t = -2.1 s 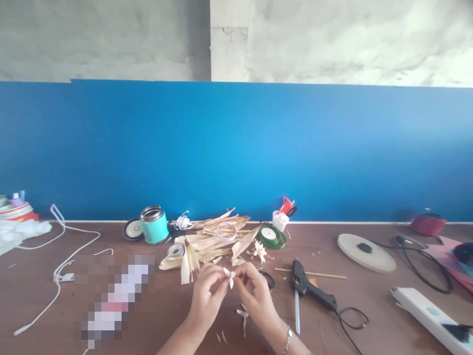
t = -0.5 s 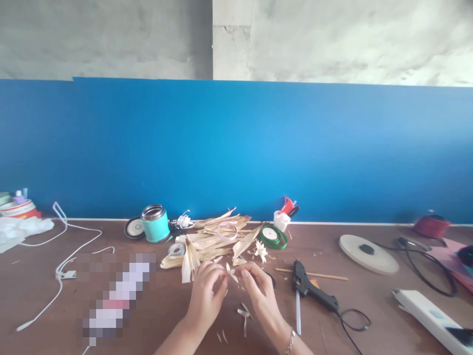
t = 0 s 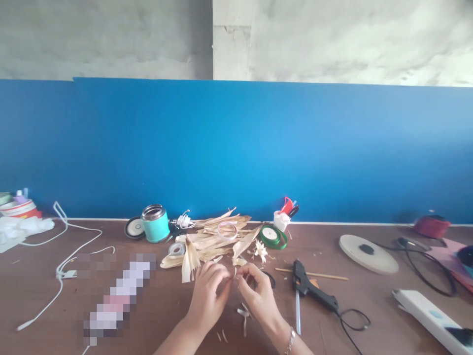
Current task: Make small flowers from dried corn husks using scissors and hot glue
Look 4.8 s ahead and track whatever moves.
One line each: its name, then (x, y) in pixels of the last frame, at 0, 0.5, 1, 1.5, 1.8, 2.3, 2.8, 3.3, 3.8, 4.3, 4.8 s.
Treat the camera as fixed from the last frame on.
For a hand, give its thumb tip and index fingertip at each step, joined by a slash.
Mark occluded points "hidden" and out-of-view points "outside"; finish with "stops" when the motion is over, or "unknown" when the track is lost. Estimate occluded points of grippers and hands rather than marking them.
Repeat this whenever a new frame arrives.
small corn husk flower: (234, 275) (234, 280) (233, 279) (232, 275) (232, 272) (232, 274) (231, 275) (229, 276) (228, 275) (228, 274) (226, 269)

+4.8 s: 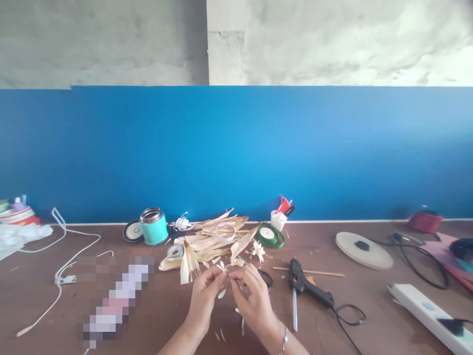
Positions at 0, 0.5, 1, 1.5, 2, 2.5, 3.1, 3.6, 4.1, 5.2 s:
small corn husk flower: (223, 269) (231, 276) (232, 278) (233, 282) (237, 291) (238, 301) (235, 293) (235, 309) (230, 280) (230, 282)
left hand: (227, 273)/(226, 281) (231, 279)/(231, 286) (231, 282)/(230, 288) (234, 284)/(231, 292) (240, 296)/(236, 304) (244, 305)/(239, 312) (238, 301)/(235, 305) (240, 323)/(236, 321) (231, 284)/(230, 293) (232, 286)/(228, 293)
right hand: (236, 280)/(230, 283) (236, 272)/(233, 274) (238, 279)/(236, 282) (238, 283)/(238, 286) (242, 293)/(242, 294) (243, 298)/(242, 302) (235, 294)/(234, 288) (233, 308)/(236, 312) (235, 275)/(236, 293) (235, 286)/(235, 282)

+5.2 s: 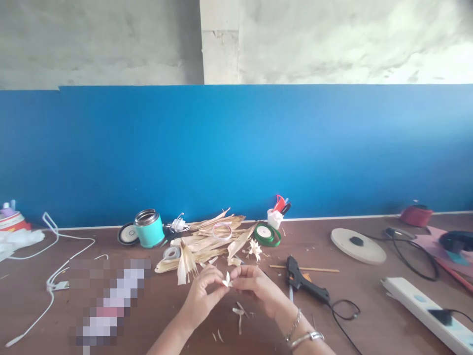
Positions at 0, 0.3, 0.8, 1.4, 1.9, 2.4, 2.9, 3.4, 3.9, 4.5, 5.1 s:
small corn husk flower: (227, 282) (227, 282) (228, 276) (225, 270) (217, 260) (218, 263) (224, 268) (225, 270) (225, 272) (227, 269) (211, 259)
black hot glue gun: (299, 281) (299, 281) (299, 281) (299, 281) (299, 279) (257, 263) (242, 262) (244, 262) (245, 264) (248, 262) (237, 274)
left hand: (229, 286)/(225, 292) (230, 287)/(227, 293) (228, 281)/(226, 277) (224, 275)/(222, 283) (219, 266)/(219, 271) (222, 268)/(220, 274) (226, 272)/(224, 278) (226, 276)/(225, 283) (226, 277)/(225, 284) (227, 273)/(226, 279) (210, 260)/(211, 268)
right hand: (232, 286)/(232, 281) (231, 281)/(231, 274) (232, 275)/(234, 270) (238, 266)/(238, 262) (320, 291)/(306, 278) (239, 267)/(247, 259) (221, 272)/(228, 266) (222, 274)/(231, 267) (225, 278)/(232, 269) (228, 274)/(234, 267) (230, 277)/(231, 279)

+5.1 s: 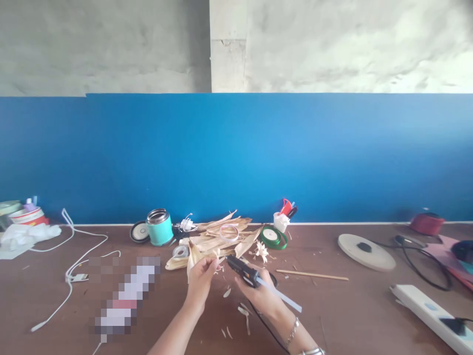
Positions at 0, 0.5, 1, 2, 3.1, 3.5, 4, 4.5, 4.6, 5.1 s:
small corn husk flower: (220, 258) (220, 258) (220, 258) (221, 257) (221, 256) (221, 257) (224, 257) (228, 267) (223, 262) (223, 259)
black hot glue gun: (246, 273) (242, 275) (242, 275) (242, 275) (242, 276) (242, 276) (248, 270) (250, 266) (246, 272) (255, 267)
left hand: (218, 260)/(219, 268) (221, 261)/(222, 270) (222, 262)/(223, 271) (223, 261)/(223, 270) (222, 262)/(223, 269) (221, 261)/(222, 268) (222, 261)/(223, 268) (224, 269)/(226, 277) (220, 265)/(222, 272) (219, 264)/(220, 271)
right hand: (238, 277)/(239, 279) (236, 277)/(236, 284) (237, 279)/(237, 285) (236, 278)/(239, 287) (236, 278)/(237, 287) (237, 278)/(236, 284) (236, 278)/(239, 283) (240, 276)/(241, 279) (240, 282)/(237, 280) (246, 271)/(249, 277)

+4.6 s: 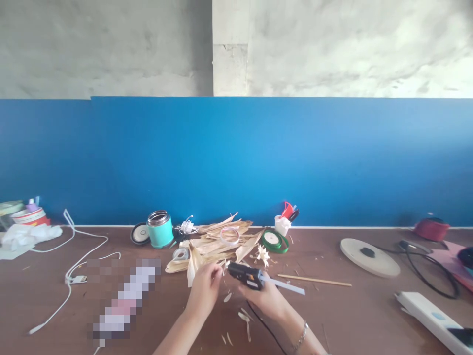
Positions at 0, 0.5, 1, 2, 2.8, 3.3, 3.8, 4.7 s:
small corn husk flower: (224, 265) (224, 263) (211, 255) (222, 260) (229, 269) stops
black hot glue gun: (248, 276) (256, 271) (307, 277) (304, 282) stops
cut corn husk petal: (228, 297) (228, 297) (228, 297) (228, 279) (231, 269) (233, 268) (233, 269) hidden
left hand: (221, 268)/(223, 276) (219, 267)/(221, 274) (214, 259)/(214, 265) (221, 265)/(221, 272) (229, 273)/(228, 279) stops
right hand: (240, 287)/(237, 285) (247, 275)/(250, 282) (327, 291)/(311, 273) (236, 279)/(233, 283) (241, 272)/(239, 275) (242, 272)/(239, 275) (240, 273)/(238, 275) (240, 274)/(240, 264)

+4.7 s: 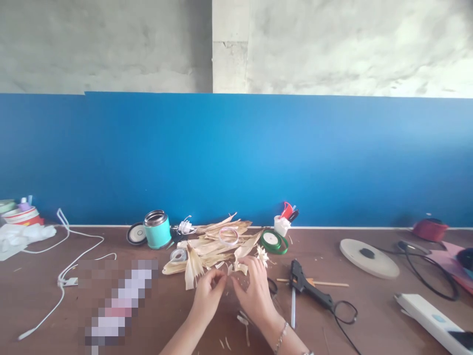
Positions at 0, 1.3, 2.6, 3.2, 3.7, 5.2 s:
small corn husk flower: (228, 271) (232, 274) (232, 282) stops
left hand: (227, 275)/(226, 281) (227, 279)/(229, 281) (231, 283)/(230, 288) stops
right hand: (239, 276)/(238, 266) (236, 278)/(240, 286) (239, 285)/(243, 287) (239, 285)/(242, 288) stops

